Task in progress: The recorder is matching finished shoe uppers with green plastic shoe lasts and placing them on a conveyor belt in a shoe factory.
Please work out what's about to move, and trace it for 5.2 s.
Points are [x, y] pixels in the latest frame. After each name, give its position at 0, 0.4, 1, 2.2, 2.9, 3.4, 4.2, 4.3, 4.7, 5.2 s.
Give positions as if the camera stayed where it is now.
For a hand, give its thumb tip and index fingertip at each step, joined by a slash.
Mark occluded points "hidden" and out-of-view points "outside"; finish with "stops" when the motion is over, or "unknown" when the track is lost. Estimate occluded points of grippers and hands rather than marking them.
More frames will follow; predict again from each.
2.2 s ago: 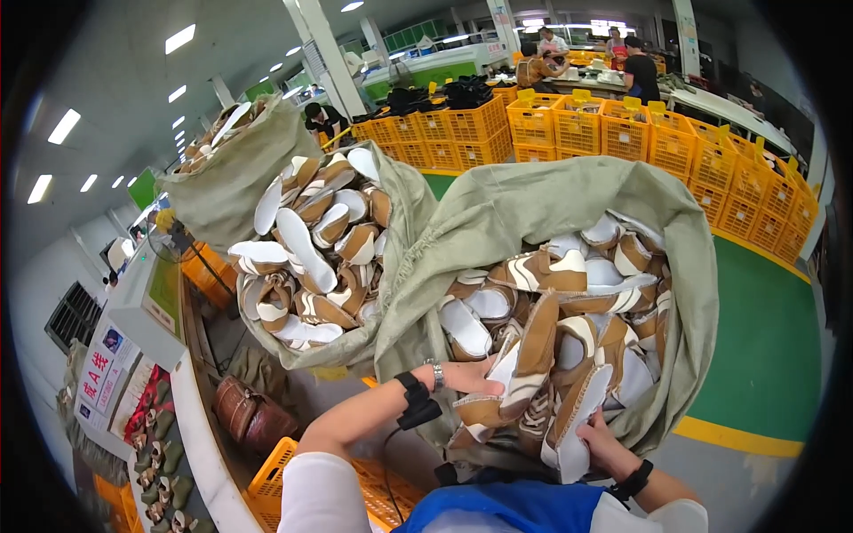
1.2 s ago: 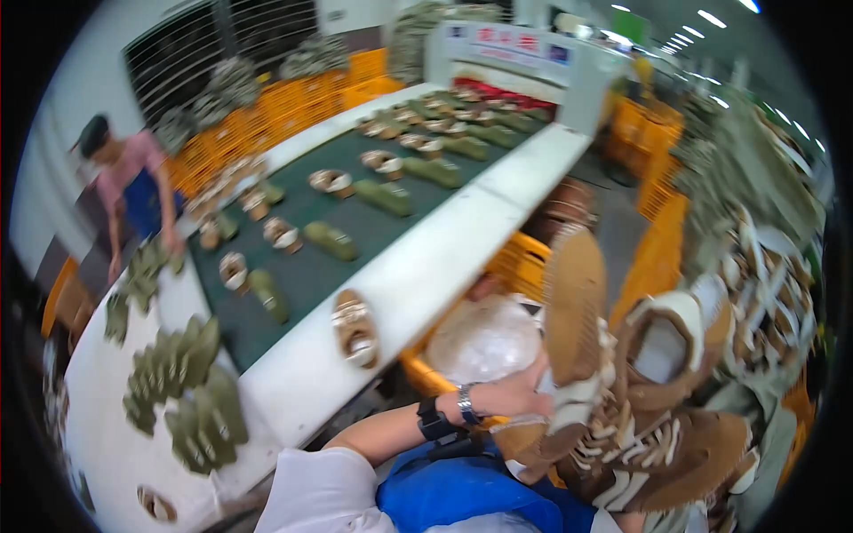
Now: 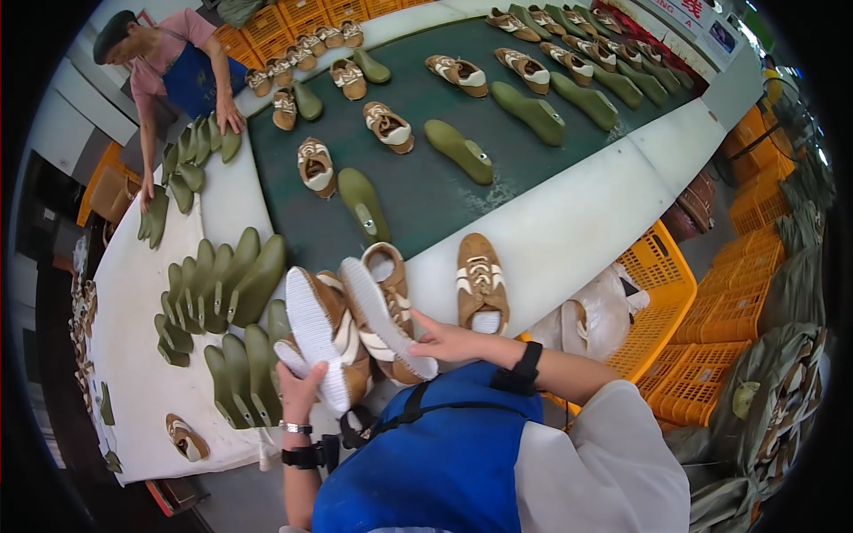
brown shoe upper 1: [481, 284] [481, 284] [481, 284] [532, 262] [537, 248] stops
brown shoe upper 4: hidden hidden hidden [341, 308] [345, 329] [327, 329] [373, 292] [389, 296] [383, 310] [371, 318]
brown shoe upper 5: hidden hidden hidden [378, 290] [390, 308] [418, 280] stops
brown shoe upper 6: hidden hidden hidden [437, 257] [437, 257] [412, 249] [452, 220] [458, 215] [506, 270] [513, 272]
left hand: [318, 366]/[293, 353] [331, 371]/[280, 341] [345, 396]/[329, 360] [441, 350]/[442, 329] [322, 321]/[328, 287] [321, 303]/[330, 292] [402, 351]/[402, 331] [415, 350]/[421, 320] [390, 354]/[389, 325] [353, 337]/[323, 313]
right hand: [407, 353]/[413, 309] [388, 373]/[401, 309] [389, 373]/[388, 313] [540, 278]/[537, 265] [402, 289]/[391, 284] [465, 260]/[476, 243] [456, 252]/[448, 237] [481, 238]/[474, 225] [527, 323]/[523, 302] [361, 315]/[351, 295]

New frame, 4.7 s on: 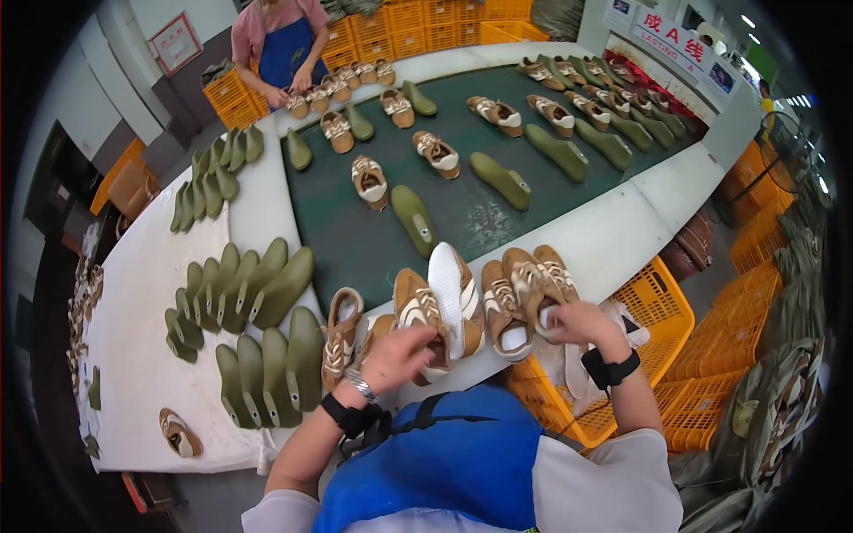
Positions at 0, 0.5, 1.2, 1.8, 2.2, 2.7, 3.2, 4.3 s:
brown shoe upper 2: [341, 333] [341, 333] [341, 333] [337, 348] [347, 340] [330, 333] [322, 315] [342, 361]
brown shoe upper 3: hidden [380, 361] [390, 345] [382, 344] stops
brown shoe upper 4: [420, 320] [406, 329] [436, 333] [436, 333] [425, 339] [409, 345] [391, 286] [249, 183]
left hand: [426, 360]/[428, 333] [383, 349]/[354, 324] [378, 389]/[386, 388] [342, 335]/[336, 322] [331, 358]/[341, 348] [347, 386]/[340, 378] [336, 384]/[331, 375] [303, 395]/[296, 386]
right hand: [553, 336]/[549, 318] [399, 323]/[391, 303] [443, 306]/[446, 272] [477, 308]/[473, 281] [441, 353]/[448, 337] [424, 369]/[429, 329] [385, 332]/[377, 304] [275, 312]/[269, 304]

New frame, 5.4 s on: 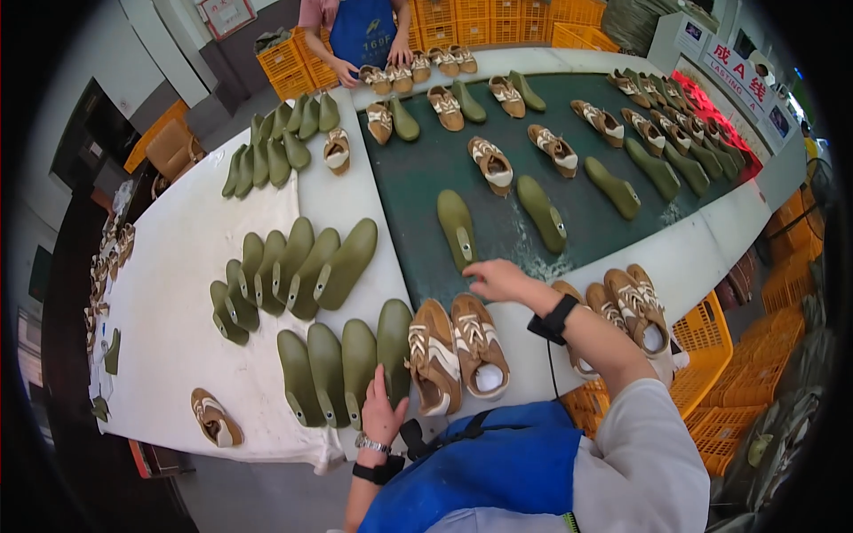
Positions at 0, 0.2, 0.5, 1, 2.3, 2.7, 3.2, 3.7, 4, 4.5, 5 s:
brown shoe upper 3: [480, 346] [477, 348] [491, 363] stops
brown shoe upper 5: [573, 326] [573, 326] [573, 326] [573, 326] [511, 279] [475, 332] [458, 330] [449, 323] [454, 317] [457, 319] [423, 314]
green plastic shoe last 1: [457, 231] [485, 235] stops
left hand: [406, 400]/[378, 366] [406, 392]/[377, 359] [406, 383]/[375, 358] [399, 386]/[370, 364] [531, 306]/[521, 286] [450, 352]/[451, 341] [368, 394]/[347, 379] [433, 367]/[428, 352] [419, 357]/[417, 349] [435, 355]/[430, 340] [399, 322]/[394, 309]
right hand: [472, 290]/[463, 272] [462, 367]/[447, 348] [483, 337]/[468, 324] [605, 352]/[599, 335] [669, 347]/[668, 327] [518, 355]/[511, 334] [481, 350]/[470, 330] [467, 352]/[465, 330] [488, 342]/[479, 318] [472, 342]/[454, 338] [453, 344]/[440, 321]

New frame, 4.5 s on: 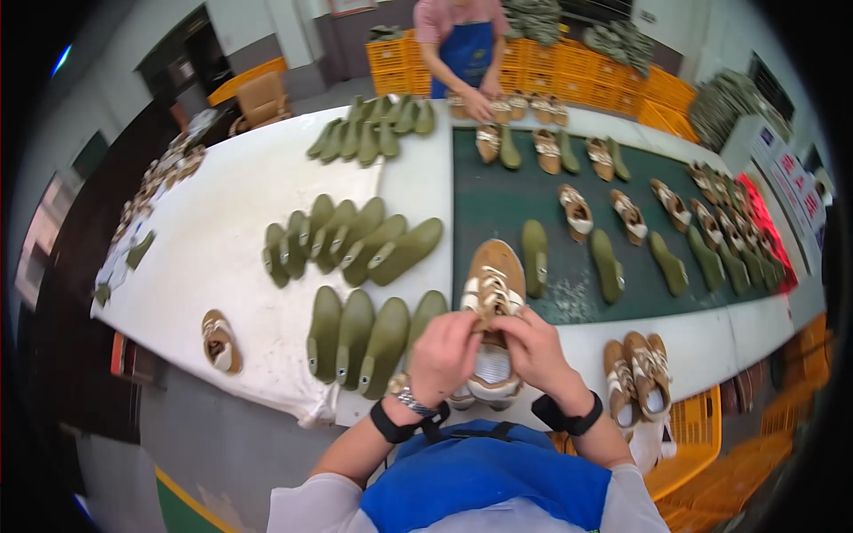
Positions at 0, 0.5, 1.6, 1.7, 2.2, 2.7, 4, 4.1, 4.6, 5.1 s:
brown shoe upper 2: [462, 367] [462, 367] [462, 367] [462, 367] [499, 362] [500, 365] [488, 371] [495, 369] [509, 362] [498, 371]
brown shoe upper 3: [508, 371] [508, 371] [499, 353] [500, 353] [542, 363] [552, 359] stops
brown shoe upper 5: [493, 320] [463, 307] [504, 205] stops
green plastic shoe last 3: [425, 320] [425, 320] [425, 320] [425, 320] [477, 343] [465, 347] hidden hidden hidden [480, 346]
green plastic shoe last 4: [384, 346] [384, 346] [383, 340] [386, 338] [434, 348] stops
left hand: [474, 333]/[475, 316] [446, 301]/[446, 289] [376, 366]/[364, 338] [381, 364]/[369, 335] [432, 369]/[419, 335] [460, 382]/[464, 352] [467, 374]/[466, 364] [468, 376]/[467, 366] [470, 367]/[481, 355] [503, 374]/[498, 367]
right hand: [506, 335]/[493, 325] [488, 332]/[484, 308] [504, 367]/[503, 339] [499, 378]/[502, 342] [554, 378]/[549, 351] [496, 375]/[494, 351] [478, 379]/[479, 364] [479, 379]/[480, 367] [498, 380]/[493, 371] [517, 377]/[515, 369]

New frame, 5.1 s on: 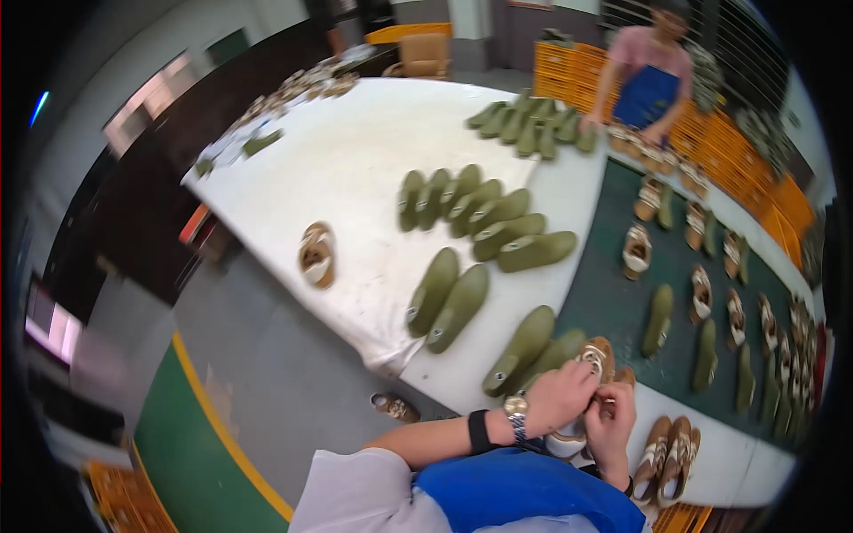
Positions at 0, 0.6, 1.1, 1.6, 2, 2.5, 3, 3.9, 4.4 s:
brown shoe upper 2: [584, 389] [549, 384] [532, 335] [528, 336] [525, 336] [521, 337] [537, 358] [621, 358] [629, 354]
brown shoe upper 7: [395, 406] [395, 406] [395, 406] [398, 404] [412, 433] [272, 309] [361, 250] [378, 245] [378, 245]
left hand: [586, 394]/[586, 386] [554, 413]/[549, 412] [370, 378]/[371, 373] [391, 407]/[385, 402] [412, 418]/[407, 420] [262, 322]/[263, 319] [333, 243]/[344, 242] [578, 372]/[597, 334] [585, 365]/[598, 362]
right hand: [593, 403]/[598, 393] [580, 382]/[577, 375] [544, 327]/[530, 316] [548, 305]/[546, 285] [542, 311]/[542, 289] [516, 345]/[516, 319] [552, 367]/[563, 339] [597, 370]/[621, 347] [596, 377]/[624, 355]

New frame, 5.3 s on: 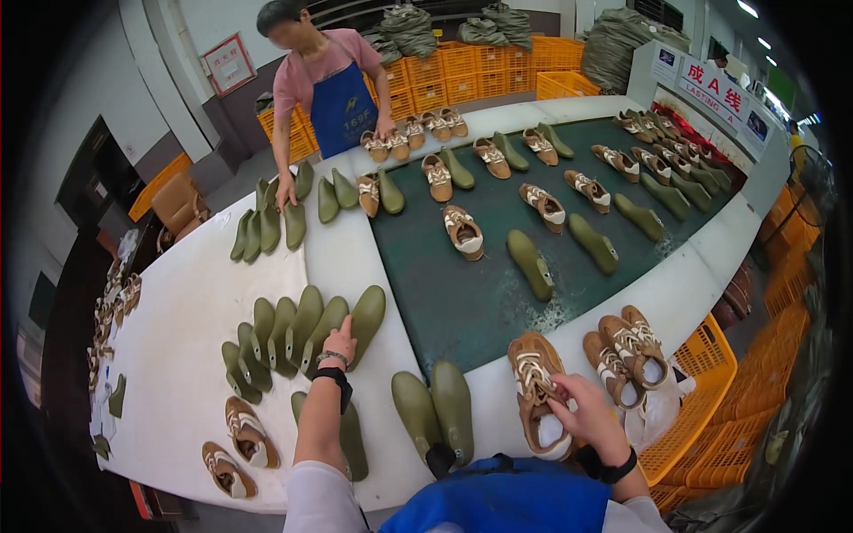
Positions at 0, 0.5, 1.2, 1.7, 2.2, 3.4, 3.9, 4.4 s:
brown shoe upper 2: [541, 396] [557, 390] [466, 317] [398, 264] [430, 259] stops
brown shoe upper 3: [536, 374] [536, 374] [539, 387] [537, 397] [540, 373] [572, 380] stops
green plastic shoe last 2: [360, 326] [436, 301] [445, 300] [453, 299] stops
left hand: [358, 338]/[351, 313] [447, 312]/[436, 295] [455, 372]/[443, 356] [410, 294]/[402, 285] [386, 403]/[380, 373] [451, 415]/[439, 384] [457, 420]/[445, 386] [430, 425]/[419, 392]
right hand: [552, 402]/[553, 379] [563, 406]/[567, 386] [527, 375]/[526, 345] [548, 449]/[548, 421] [560, 421]/[565, 405] [767, 392]/[773, 374] unknown

